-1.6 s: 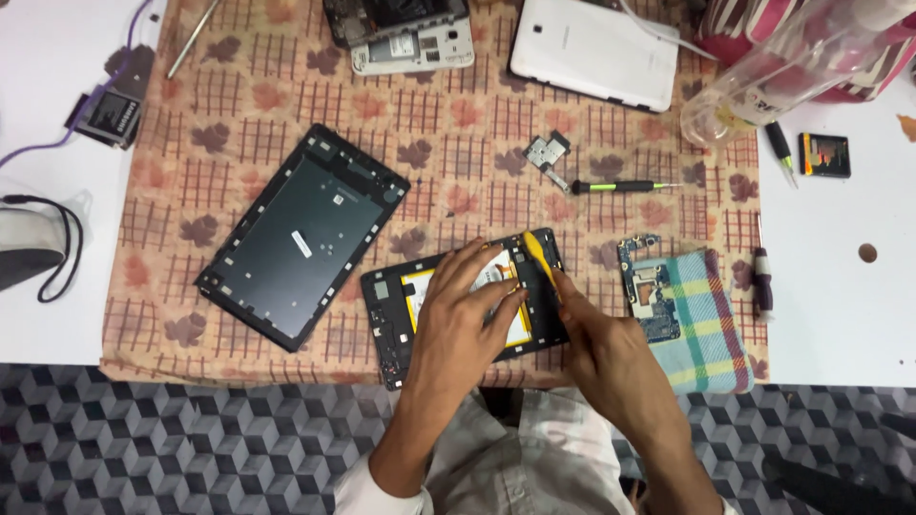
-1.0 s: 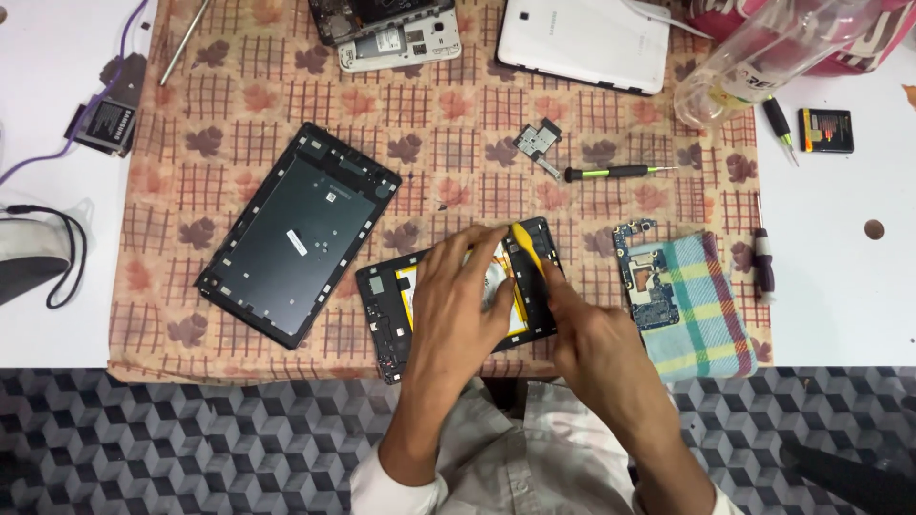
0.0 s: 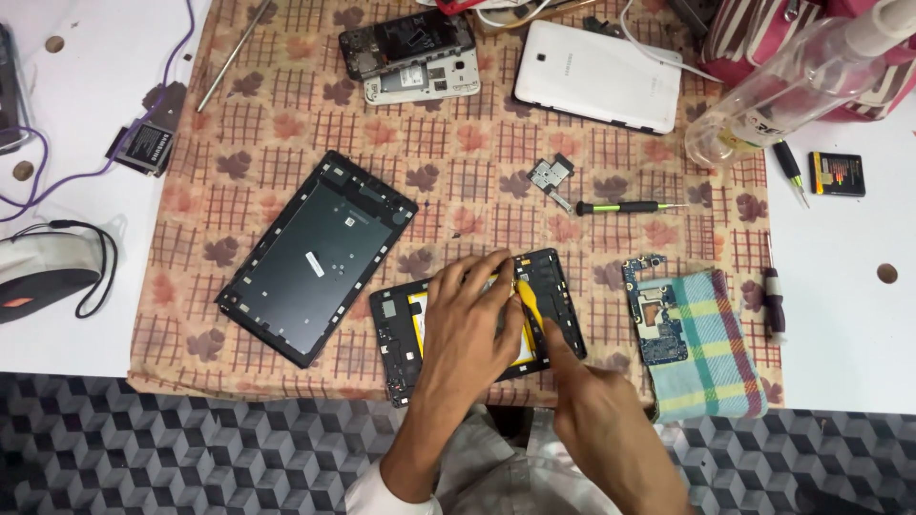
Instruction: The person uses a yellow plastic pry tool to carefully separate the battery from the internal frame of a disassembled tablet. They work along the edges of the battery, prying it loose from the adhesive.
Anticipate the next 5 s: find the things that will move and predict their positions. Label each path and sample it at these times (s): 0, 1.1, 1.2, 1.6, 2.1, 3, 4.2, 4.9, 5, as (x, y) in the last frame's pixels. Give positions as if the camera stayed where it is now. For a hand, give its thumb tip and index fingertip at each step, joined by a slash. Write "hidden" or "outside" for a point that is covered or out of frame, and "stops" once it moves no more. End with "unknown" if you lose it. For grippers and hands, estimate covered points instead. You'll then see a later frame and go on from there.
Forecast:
yellow plastic brush-like tool with purple handle: (541, 322) (571, 283) (576, 299) (569, 290) (568, 289) (577, 315) (577, 283) (588, 290) (586, 290)
left hand: (514, 300)/(507, 262) (526, 300)/(511, 261) (525, 299)/(510, 262) (517, 295)/(507, 262) (500, 329)/(492, 242) (525, 307)/(516, 268) stops
right hand: (567, 381)/(548, 310) (591, 356)/(584, 290) (593, 355)/(581, 290) (596, 358)/(584, 288) (592, 356)/(580, 289) (600, 371)/(591, 339) (597, 345)/(588, 286) (620, 344)/(597, 287) (628, 351)/(601, 292)

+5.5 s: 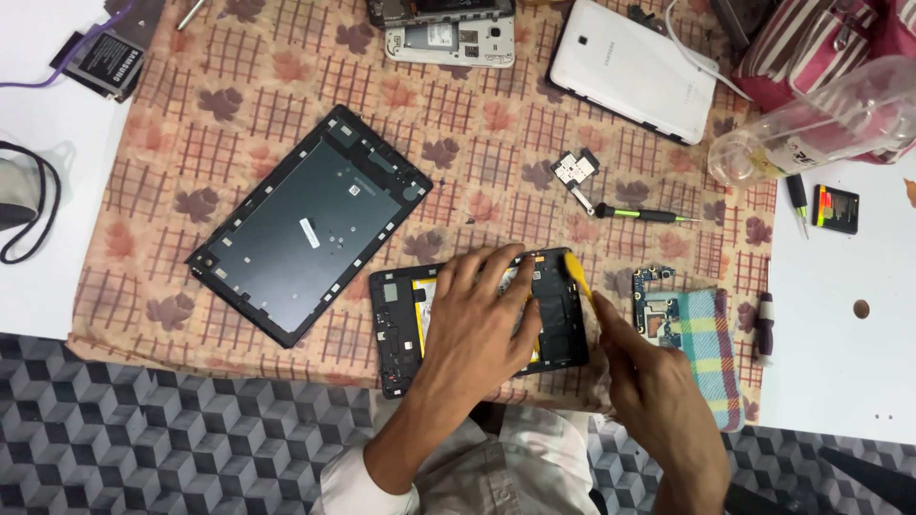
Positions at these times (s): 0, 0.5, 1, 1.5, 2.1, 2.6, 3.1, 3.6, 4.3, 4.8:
yellow plastic brush-like tool with purple handle: (588, 292) (591, 293) (589, 293) (585, 293) (605, 293) (585, 307) (577, 298) (581, 317) (580, 308) (571, 306)
right hand: (608, 344)/(598, 287) (614, 346)/(597, 286) (604, 347)/(600, 295) (598, 356)/(598, 296) (618, 358)/(617, 304) (595, 364)/(595, 312) (585, 375)/(588, 309) (594, 379)/(593, 314) (578, 349)/(590, 343) (580, 358)/(587, 331)

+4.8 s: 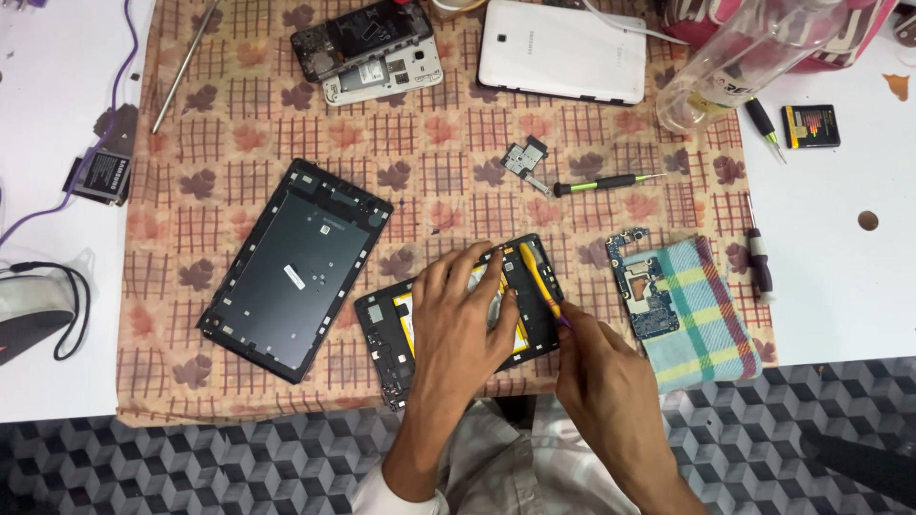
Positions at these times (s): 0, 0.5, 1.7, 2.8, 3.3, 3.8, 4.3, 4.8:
yellow plastic brush-like tool with purple handle: (547, 290) (548, 290) (556, 292) (563, 281) (570, 279) (538, 291) (525, 295) (580, 252)
left hand: (508, 295)/(495, 258) (509, 295)/(495, 255) (505, 295)/(492, 256) (504, 297)/(491, 259) (505, 293)/(492, 255) (502, 295)/(486, 253) (501, 303)/(467, 227) (498, 306)/(479, 222)
right hand: (566, 339)/(567, 311) (570, 352)/(559, 309) (582, 343)/(572, 299) (589, 318)/(588, 304) (613, 313)/(593, 301) (562, 331)/(566, 323) (557, 335)/(551, 319) (599, 285)/(595, 259)

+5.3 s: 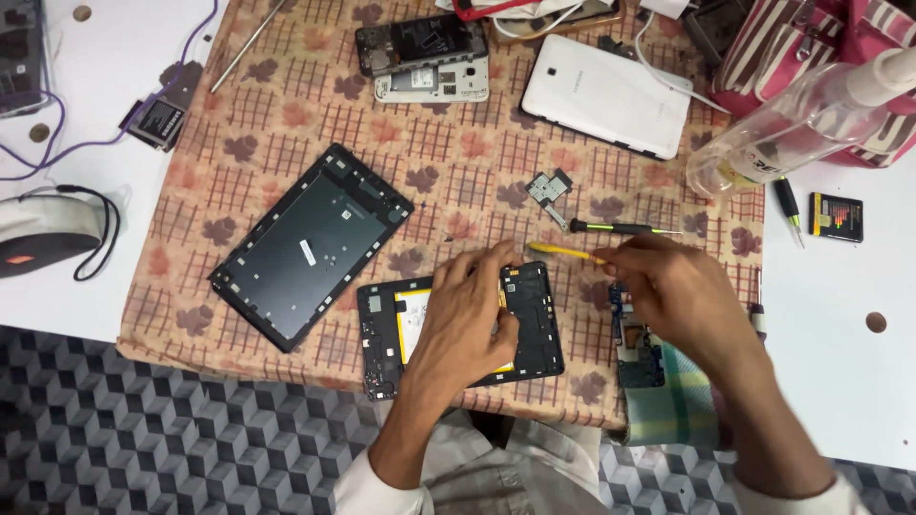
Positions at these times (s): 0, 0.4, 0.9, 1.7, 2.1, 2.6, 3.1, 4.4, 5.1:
yellow plastic brush-like tool with purple handle: (584, 256) (554, 250) (569, 256) (587, 262) (596, 291) (576, 315) (570, 313) (573, 361) (579, 411)
left hand: (500, 319)/(507, 243) (502, 311)/(479, 229) (504, 310)/(477, 232) (505, 308)/(488, 231) (503, 311)/(503, 239) (503, 310)/(511, 254) (507, 308)/(512, 253) (506, 308)/(518, 253) (509, 314)/(521, 263)
right hand: (632, 263)/(603, 262) (589, 256)/(568, 253) (618, 263)/(587, 266) (639, 270)/(598, 266) (641, 327)/(614, 317) (592, 352)/(582, 343) (576, 354)/(575, 342) (576, 399)/(580, 379) (603, 443)/(587, 423)

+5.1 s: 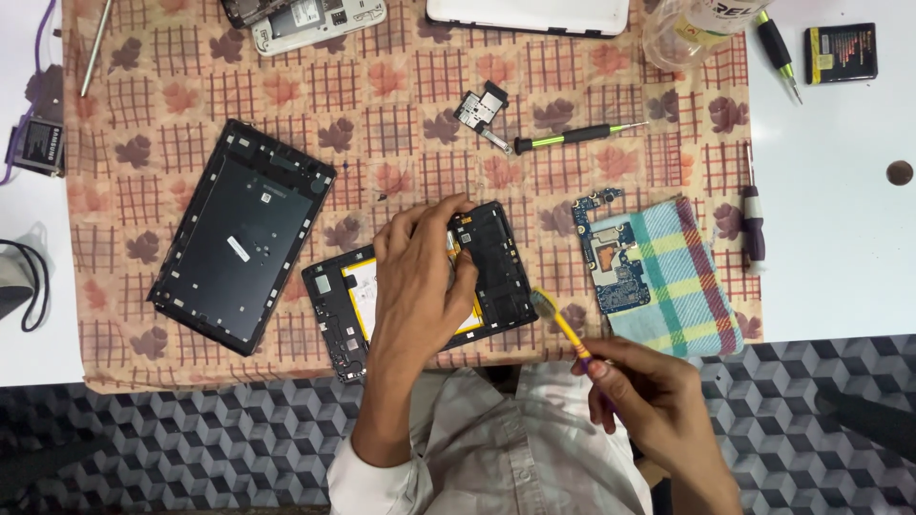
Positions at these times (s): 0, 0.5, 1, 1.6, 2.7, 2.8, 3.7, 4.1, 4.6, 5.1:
yellow plastic brush-like tool with purple handle: (571, 336) (548, 366) (503, 359) (502, 343) (529, 320) (522, 326) (532, 324) (579, 320) (560, 324) (499, 300)
left hand: (464, 259)/(460, 200) (461, 256)/(463, 201) (460, 253)/(457, 198) (455, 258)/(454, 203) (457, 256)/(455, 203) (458, 257)/(458, 203) (457, 257)/(455, 204) (459, 256)/(457, 205) (445, 258)/(453, 207) (458, 281)/(450, 203)
right hand: (598, 366)/(582, 347) (569, 396)/(562, 367) (553, 370)/(534, 356) (560, 349)/(531, 342) (569, 330)/(544, 320) (581, 333)/(549, 320) (561, 331)/(550, 323) (618, 328)/(598, 305) (589, 347)/(577, 313) (520, 349)/(505, 315)

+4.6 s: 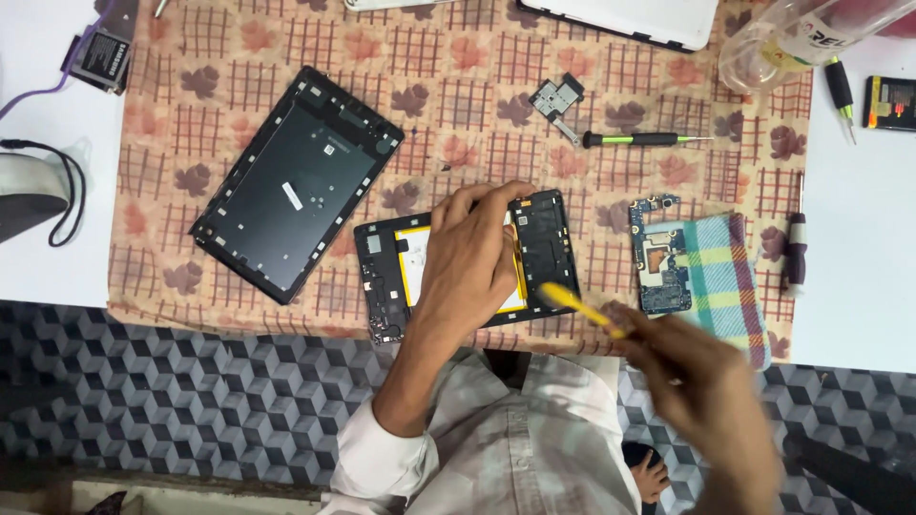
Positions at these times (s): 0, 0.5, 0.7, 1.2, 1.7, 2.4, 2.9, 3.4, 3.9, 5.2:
yellow plastic brush-like tool with purple handle: (598, 318) (547, 284) (553, 296) (549, 291) (524, 277) (513, 319) (495, 304) (562, 331) (516, 259) (552, 243)
left hand: (504, 235)/(524, 185) (515, 259)/(526, 180) (518, 248)/(522, 179) (504, 240)/(525, 177) (493, 244)/(522, 172) (396, 257)/(401, 213) (383, 301)/(385, 277) (407, 266)/(402, 240) (367, 311)/(345, 213) (520, 232)/(518, 193)
right hand: (624, 342)/(617, 308) (561, 334)/(551, 300) (562, 344)/(555, 320) (551, 343)/(551, 303) (545, 343)/(538, 299) (547, 376)/(529, 329) (505, 354)/(503, 345) (569, 383)/(571, 354) (509, 313)/(507, 302) (561, 301)/(564, 259)

